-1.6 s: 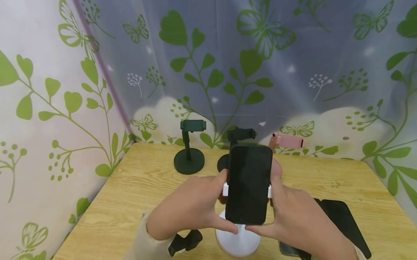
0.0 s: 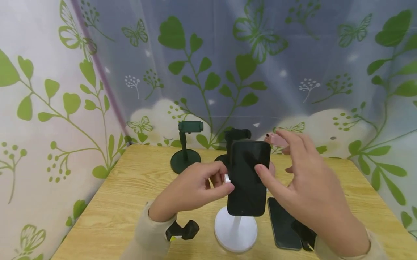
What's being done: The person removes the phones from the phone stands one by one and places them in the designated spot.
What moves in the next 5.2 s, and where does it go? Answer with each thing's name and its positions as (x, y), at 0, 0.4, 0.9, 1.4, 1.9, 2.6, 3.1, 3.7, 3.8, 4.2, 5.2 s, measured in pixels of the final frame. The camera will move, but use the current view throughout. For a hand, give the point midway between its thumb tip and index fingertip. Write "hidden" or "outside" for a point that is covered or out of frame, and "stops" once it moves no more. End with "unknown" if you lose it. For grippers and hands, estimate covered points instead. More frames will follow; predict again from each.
black smartphone: (249, 178) (248, 180) (248, 180) (248, 180) (247, 181) (250, 182) (251, 186) (250, 188) (250, 189) (250, 190) (256, 199)
white phone stand: (238, 220) (237, 221) (237, 220) (237, 220) (236, 220) (236, 220) (234, 217) (234, 217) (234, 216) (234, 216) (241, 210)
right hand: (261, 149) (234, 148) (237, 155) (235, 155) (236, 155) (238, 156) (240, 161) (239, 161) (239, 162) (238, 162) (249, 174)

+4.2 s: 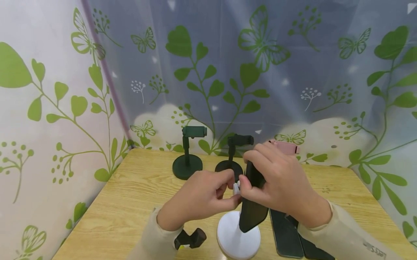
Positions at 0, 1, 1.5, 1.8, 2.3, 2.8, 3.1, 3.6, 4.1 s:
black smartphone: (255, 194) (262, 201) (300, 221) (338, 216) (382, 212) (373, 221) (371, 223) (369, 226) (367, 231)
white phone stand: (238, 220) (245, 214) stops
right hand: (244, 166) (255, 176) (305, 212) unknown

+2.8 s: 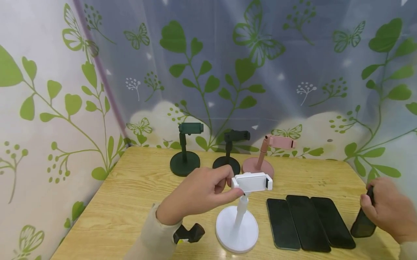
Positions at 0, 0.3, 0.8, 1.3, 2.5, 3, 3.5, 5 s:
black smartphone: (367, 213) (366, 215) (364, 218) (362, 223) (361, 225) (360, 224) (359, 225) (362, 220)
right hand: (359, 190) (350, 188) (344, 191) (331, 197) (330, 199) (329, 198) (329, 196) (281, 168)

